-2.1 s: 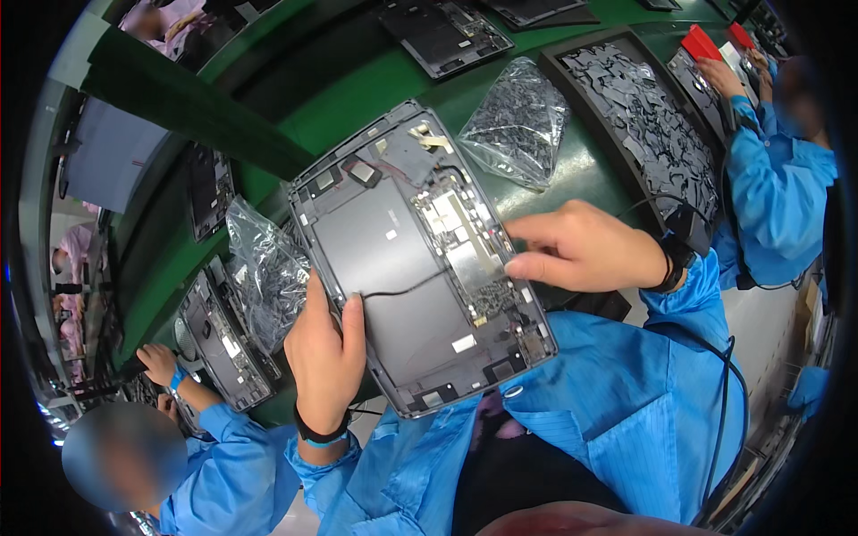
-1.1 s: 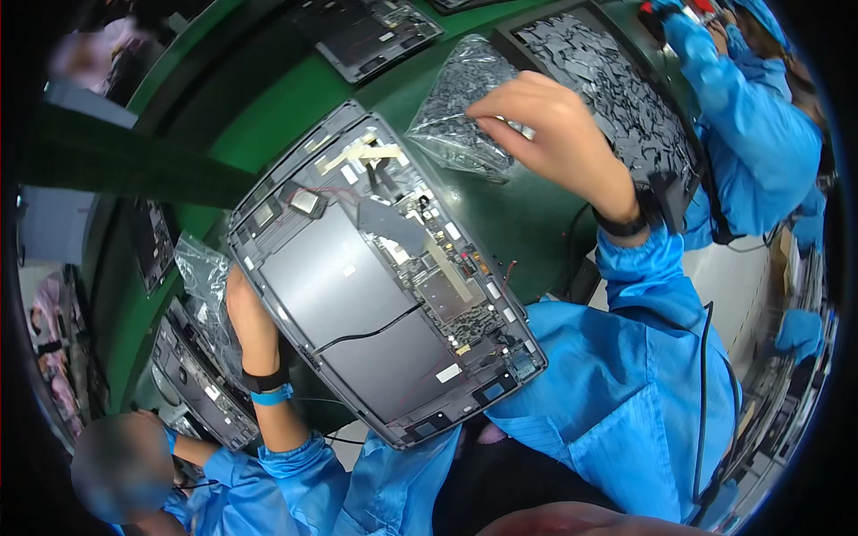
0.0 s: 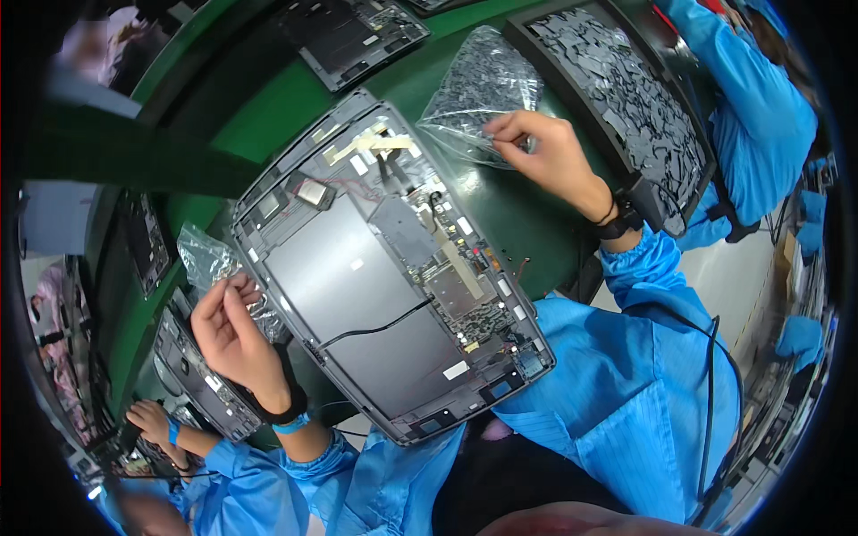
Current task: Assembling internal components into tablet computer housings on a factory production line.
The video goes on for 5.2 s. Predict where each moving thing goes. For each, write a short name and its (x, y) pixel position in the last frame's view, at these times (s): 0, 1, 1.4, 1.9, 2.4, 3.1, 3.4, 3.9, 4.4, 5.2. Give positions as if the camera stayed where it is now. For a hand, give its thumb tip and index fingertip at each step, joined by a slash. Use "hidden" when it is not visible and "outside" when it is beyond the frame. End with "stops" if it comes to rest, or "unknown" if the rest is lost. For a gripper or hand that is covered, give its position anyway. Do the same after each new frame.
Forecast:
tiny dark plastic strip: hidden hidden hidden hidden hidden (283, 264) (260, 166) (331, 137) (340, 131) hidden
left hand: (228, 293)/(220, 279) (316, 289)/(303, 268) (315, 292)/(301, 271) (317, 295)/(302, 275) (277, 293)/(267, 256) (271, 281)/(224, 203) (248, 189)/(247, 171) (320, 146)/(320, 133) (325, 139)/(320, 136) (312, 149)/(310, 137)
right hand: (498, 148)/(500, 139) (383, 103)/(371, 92) (379, 112)/(364, 105) (383, 132)/(365, 109) (390, 123)/(358, 111) (294, 271)/(278, 255) (365, 25)/(336, 22) (376, 116)/(368, 104) (351, 111)/(337, 103) (417, 203)/(374, 195)

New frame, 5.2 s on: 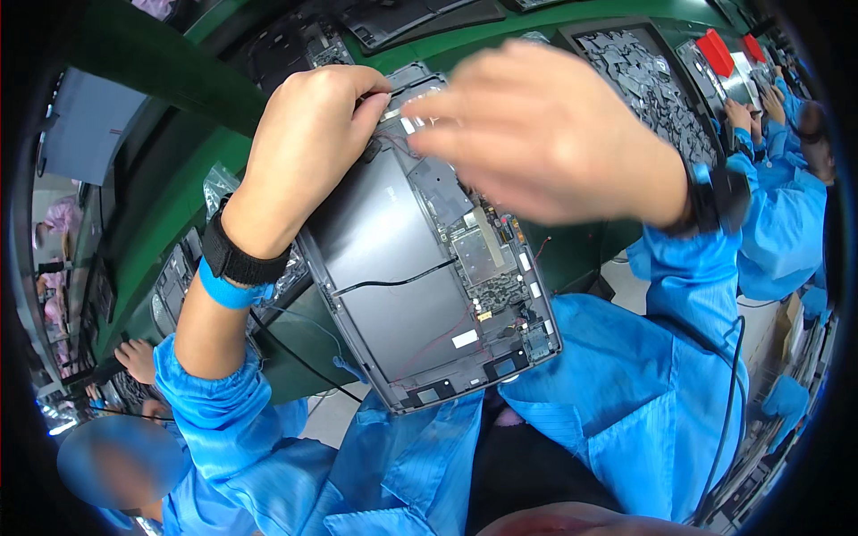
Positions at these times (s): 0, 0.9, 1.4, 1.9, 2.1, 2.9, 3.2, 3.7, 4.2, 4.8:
gray tablet housing with circuit board: (422, 244) (422, 244) (422, 244) (422, 244) (422, 244) (422, 244) (413, 246) (423, 198) outside outside
small gray cover plate: (440, 188) (422, 103) (422, 106) (424, 105) (427, 105) (419, 114) (419, 114) (421, 19) hidden hidden
left hand: (379, 96)/(378, 87) (389, 90)/(373, 94) (383, 100)/(380, 90) (387, 100)/(383, 97) (391, 98)/(384, 96) (336, 150)/(344, 102) (351, 340)/(316, 285) (348, 333)/(295, 252) (354, 265)/(305, 222) (260, 226)/(265, 201)
right hand: (472, 156)/(439, 136) (461, 143)/(464, 128) (467, 145)/(445, 122) (474, 145)/(450, 123) (473, 143)/(451, 119) (482, 161)/(444, 115) (525, 286)/(504, 217) (563, 180)/(521, 126) outside outside

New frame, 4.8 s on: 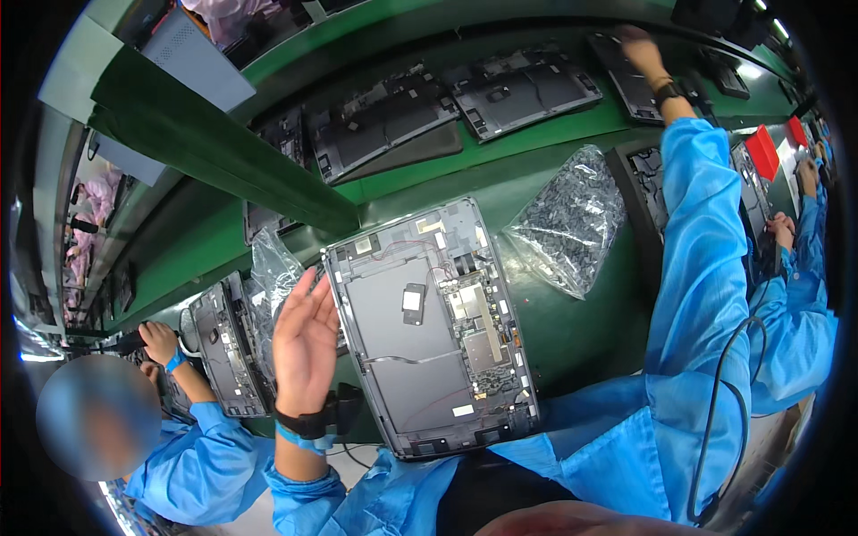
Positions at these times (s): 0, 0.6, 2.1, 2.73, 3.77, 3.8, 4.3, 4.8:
gray tablet housing with circuit board: (633, 78) (545, 118) stops
gray tablet housing with foam pad: (382, 121) (371, 118) (327, 140) (564, 77) (402, 331) stops
gray tablet housing with circuit board: (523, 91) (523, 91) (523, 91) (523, 91) (441, 119) (442, 117) (459, 135) (455, 132)
left hand: (306, 298)/(314, 269) (333, 348)/(318, 305) (296, 332)/(301, 297) (367, 346)/(390, 262) (349, 386)/(349, 337) (347, 387)/(346, 338) stops
right hand: (618, 33)/(618, 25) (416, 79)/(416, 77) (375, 49)/(378, 52) (717, 107)/(663, 58) (416, 87)/(430, 76) (419, 90)/(435, 80) (412, 96)/(430, 93) (403, 119)/(433, 82)

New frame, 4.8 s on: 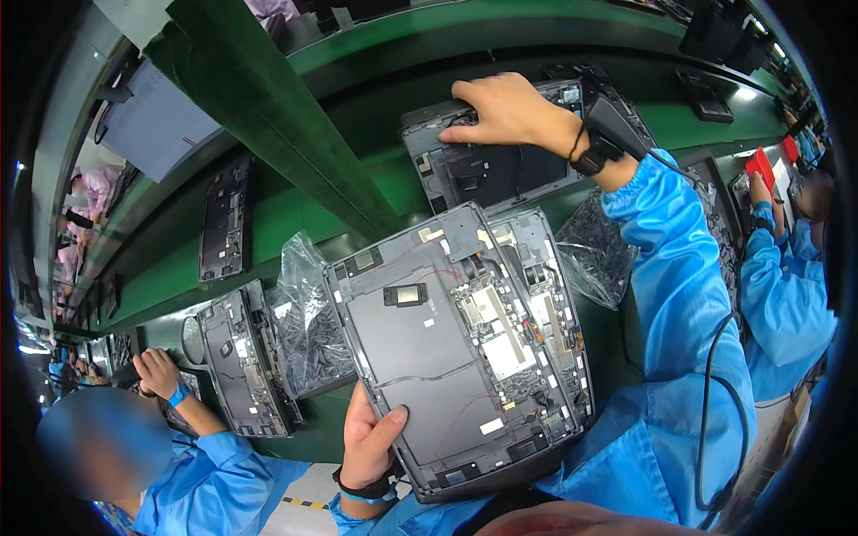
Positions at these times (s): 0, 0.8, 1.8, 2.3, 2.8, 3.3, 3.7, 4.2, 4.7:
gray tablet housing with foam pad: (449, 348) (441, 353) (483, 340) (496, 355) stops
gray tablet housing with circuit board: (493, 154) (481, 153) (462, 164) stops
small gray cover plate: (463, 234) (451, 234) (514, 204) (537, 252) (532, 249) (525, 328) stops
left hand: (401, 411)/(390, 363) (393, 411)/(385, 368) (427, 403)/(403, 343) (403, 384)/(397, 361) (445, 271)/(450, 260) (348, 317)/(349, 302) (361, 330)/(361, 314) (370, 327)/(372, 321) (371, 317)/(369, 302)
right hand: (445, 137)/(471, 103) (544, 183)/(524, 126) (586, 362)/(578, 259) (572, 292)/(566, 239) (563, 274)/(547, 249) (618, 273)/(617, 266) (602, 271)/(600, 264) (595, 279)/(599, 277) (600, 256)/(596, 244)

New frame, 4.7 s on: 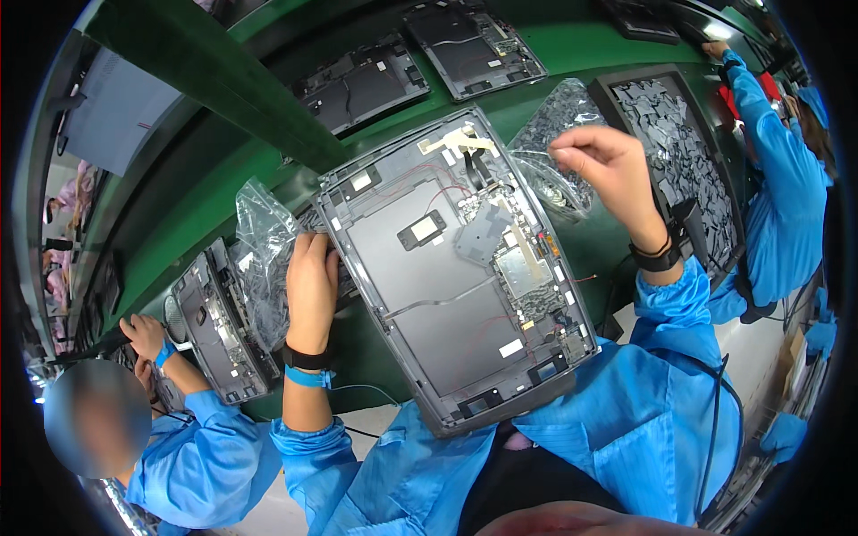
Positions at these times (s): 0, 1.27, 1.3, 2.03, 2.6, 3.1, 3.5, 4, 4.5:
tiny dark plastic strip: hidden hidden hidden (413, 271) (417, 121) (438, 121) (435, 121) (435, 124) hidden
left hand: (333, 254)/(329, 238) (318, 265)/(325, 250) (319, 266)/(327, 251) (394, 272)/(373, 210) (399, 137)/(403, 115) (427, 131)/(416, 134) (422, 136)/(419, 127) (421, 138)/(418, 129) (458, 251)/(437, 232)
right hand: (559, 156)/(553, 145) (483, 118)/(472, 102) (483, 116)/(472, 100) (434, 258)/(434, 246) (469, 116)/(476, 109) (459, 119)/(460, 106) (456, 123)/(458, 114) (457, 129)/(457, 118) (502, 226)/(488, 200)

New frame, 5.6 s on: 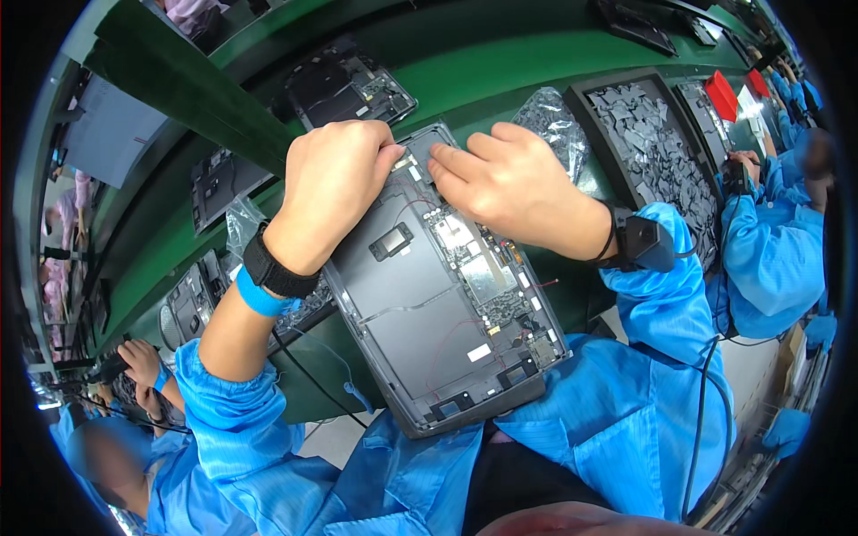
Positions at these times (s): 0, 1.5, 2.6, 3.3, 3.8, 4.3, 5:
gray tablet housing with circuit board: (349, 87) (349, 87) (349, 87) (349, 87) (306, 94) stops
gray tablet housing with foam pad: (440, 281) (440, 281) (484, 65) (432, 48) (406, 62) stops
gray tablet housing with circuit board: (235, 181) (235, 181) (235, 181) (198, 191) (204, 199) hidden hidden
left hand: (394, 151)/(380, 155) (332, 341)/(299, 292) (209, 193)/(209, 169) (269, 136)/(271, 122) (258, 135)/(261, 126) (200, 159)/(194, 145) (309, 258)/(305, 251)
right hand: (465, 184)/(468, 178) (539, 250)/(521, 193) (566, 72)/(523, 52) (473, 35)/(461, 20) (357, 101)/(352, 90) (440, 54)/(430, 47) (442, 167)/(427, 142)

